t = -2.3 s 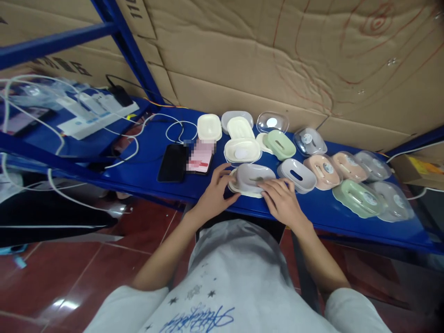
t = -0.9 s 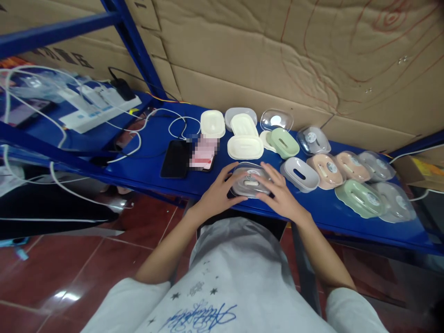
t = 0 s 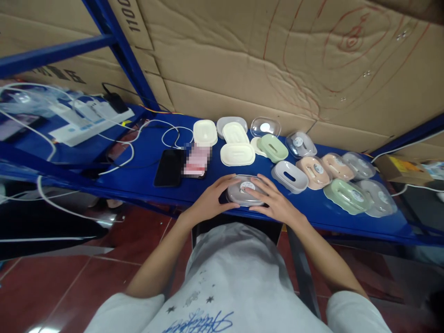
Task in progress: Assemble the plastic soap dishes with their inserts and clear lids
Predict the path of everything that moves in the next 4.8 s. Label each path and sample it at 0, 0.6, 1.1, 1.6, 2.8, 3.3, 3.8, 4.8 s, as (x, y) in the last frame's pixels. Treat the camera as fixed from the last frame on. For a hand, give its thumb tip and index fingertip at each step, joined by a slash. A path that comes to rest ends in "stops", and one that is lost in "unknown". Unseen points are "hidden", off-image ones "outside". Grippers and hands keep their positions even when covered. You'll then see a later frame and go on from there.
gray soap dish: (246, 191) (338, 162) (343, 160) stops
clear lid with sticker: (246, 189) (338, 159) (343, 158) stops
gray soap dish: (302, 145) (302, 145) (302, 145) hidden (295, 140) (246, 177) (246, 189) (244, 184)
cream soap dish insert: (237, 154) (237, 154) (237, 154) (237, 154) (237, 154) (237, 154) (238, 159) (245, 184)
left hand: (240, 207)/(242, 180) (238, 198)/(242, 187) (238, 197)/(241, 190) (238, 197)/(242, 191) (237, 197)/(241, 191) (238, 197)/(240, 178) (239, 204)/(244, 195) (239, 199)/(245, 192)
right hand: (252, 210)/(245, 190) (333, 166)/(344, 152) (298, 152)/(306, 140) unknown

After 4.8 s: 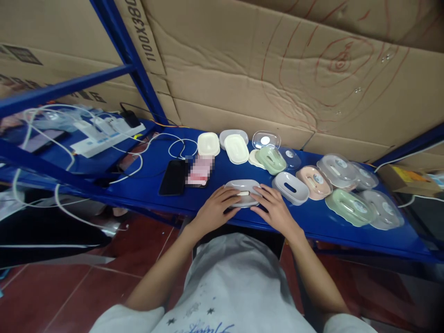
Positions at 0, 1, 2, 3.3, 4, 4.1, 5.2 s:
gray soap dish: (243, 193) (241, 193) (244, 196) (367, 174) stops
clear lid with sticker: (266, 141) (241, 191) (244, 193) (367, 171) stops
gray soap dish: (291, 188) (291, 188) (291, 188) (291, 188) (287, 189) (287, 189) (242, 191)
green soap dish: (271, 160) (271, 160) (271, 160) (271, 160) (271, 160) (271, 160) (259, 168)
left hand: (239, 208)/(245, 201) (237, 206)/(230, 177) (238, 211)/(239, 187) (235, 204)/(240, 198) stops
right hand: (254, 207)/(249, 195) (256, 204)/(247, 191) (253, 211)/(250, 189) (364, 173)/(374, 172) (292, 199)/(291, 190) (283, 202)/(281, 193) (269, 172)/(264, 171)

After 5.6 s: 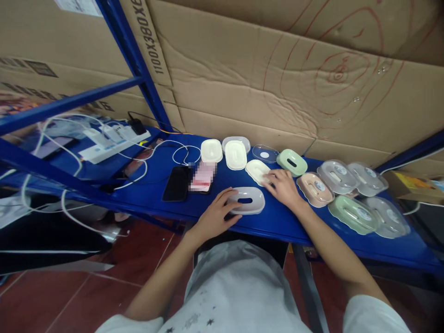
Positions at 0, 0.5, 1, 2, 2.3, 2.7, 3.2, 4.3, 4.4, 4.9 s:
gray soap dish: (246, 200) (236, 189) (236, 186) (244, 193) (246, 194) (244, 196) (245, 194) (269, 165) (265, 158) (265, 158)
cream soap dish insert: (259, 172) (246, 201) (254, 188) hidden hidden hidden hidden hidden hidden hidden
clear lid with sticker: (265, 154) (265, 154) (265, 154) (266, 154) (264, 164) (257, 172) (245, 191) (269, 162) (265, 155) (265, 155)
green soap dish: (292, 162) (292, 162) (292, 162) (292, 162) (292, 162) (292, 162) (292, 162) (292, 162) (298, 163) (260, 178)
left hand: (239, 215)/(243, 207) (234, 203)/(237, 194) (232, 202)/(235, 194) (237, 208)/(243, 200) (238, 209)/(243, 202) (238, 209)/(235, 184) (240, 210)/(240, 191) (238, 207)/(240, 188) (237, 206)/(240, 190) (238, 206)/(237, 184)
right hand: (264, 182)/(263, 176) (256, 200)/(252, 197) (263, 197)/(259, 197) (264, 171)/(259, 160) (263, 172)/(260, 171) (265, 179)/(267, 176) (266, 197)/(266, 188) (276, 174)/(284, 159) (282, 167)/(287, 156) (261, 189)/(256, 183)

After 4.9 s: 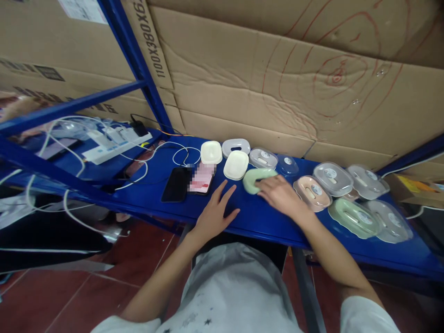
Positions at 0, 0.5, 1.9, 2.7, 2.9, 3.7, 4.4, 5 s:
green soap dish: (259, 180) (264, 187) (244, 193) (245, 194) (245, 194) (246, 190) stops
cream soap dish insert: (236, 165) (237, 165) (246, 203) hidden hidden hidden hidden hidden
clear lid with sticker: (288, 166) (288, 166) (290, 150) (257, 175) (257, 175) (257, 175) (258, 173) (244, 188)
left hand: (237, 208)/(236, 186) (237, 194)/(238, 176) (235, 208)/(239, 200) (237, 206)/(242, 196) (237, 206)/(242, 196) (213, 186)/(202, 171) (218, 191)/(209, 174) (239, 203)/(237, 183)
right hand: (260, 191)/(256, 185) (261, 199)/(258, 189) (282, 161)/(292, 153) (252, 211)/(244, 195) (251, 209)/(243, 195) (253, 205)/(245, 193) (268, 187)/(264, 174) (260, 197)/(253, 185)

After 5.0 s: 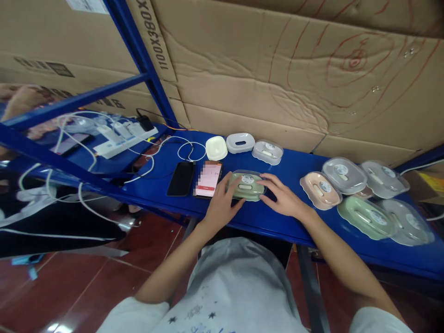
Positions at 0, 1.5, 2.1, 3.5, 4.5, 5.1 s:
green soap dish: (247, 186) (303, 152) (296, 157) stops
clear lid with sticker: (247, 183) (304, 149) (297, 154) stops
gray soap dish: (241, 142) (241, 142) (241, 142) (253, 179) (249, 176) (251, 175)
cream soap dish insert: (216, 148) (219, 144) (247, 157) (252, 188) hidden hidden
clear lid with sticker: hidden hidden hidden (235, 142) (242, 156) (251, 172)
left hand: (242, 198)/(240, 178) (228, 151)/(218, 140) (237, 167)/(240, 164) (245, 192)/(246, 186) (241, 159)/(241, 153) (248, 183)/(247, 172)
right hand: (264, 193)/(256, 180) (303, 158)/(316, 147) (271, 171)/(276, 149) (258, 194)/(253, 182) (256, 188)/(255, 165) (257, 188)/(252, 169)

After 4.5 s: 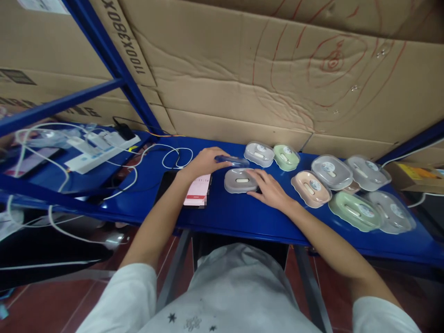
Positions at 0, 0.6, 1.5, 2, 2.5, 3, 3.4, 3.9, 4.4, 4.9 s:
gray soap dish: (241, 180) (243, 180) (245, 176) (246, 177) (247, 176) (252, 172) (251, 174) (248, 173) stops
clear lid with sticker: (232, 161) (242, 177) (244, 173) (246, 175) (248, 174) (253, 170) (251, 172) (248, 171) stops
left hand: (231, 164)/(231, 157) (240, 188)/(239, 177) (243, 184)/(246, 169) (244, 186)/(245, 173) (243, 184)/(246, 171) (246, 179)/(251, 168) (245, 180)/(252, 170) (241, 183)/(246, 171) (242, 180)/(246, 171) (237, 177)/(236, 162)
right hand: (248, 192)/(245, 170) (250, 192)/(243, 174) (253, 188)/(249, 167) (253, 187)/(248, 171) (255, 184)/(250, 170) (256, 182)/(255, 163) (259, 179)/(257, 164) (257, 183)/(253, 165) stops

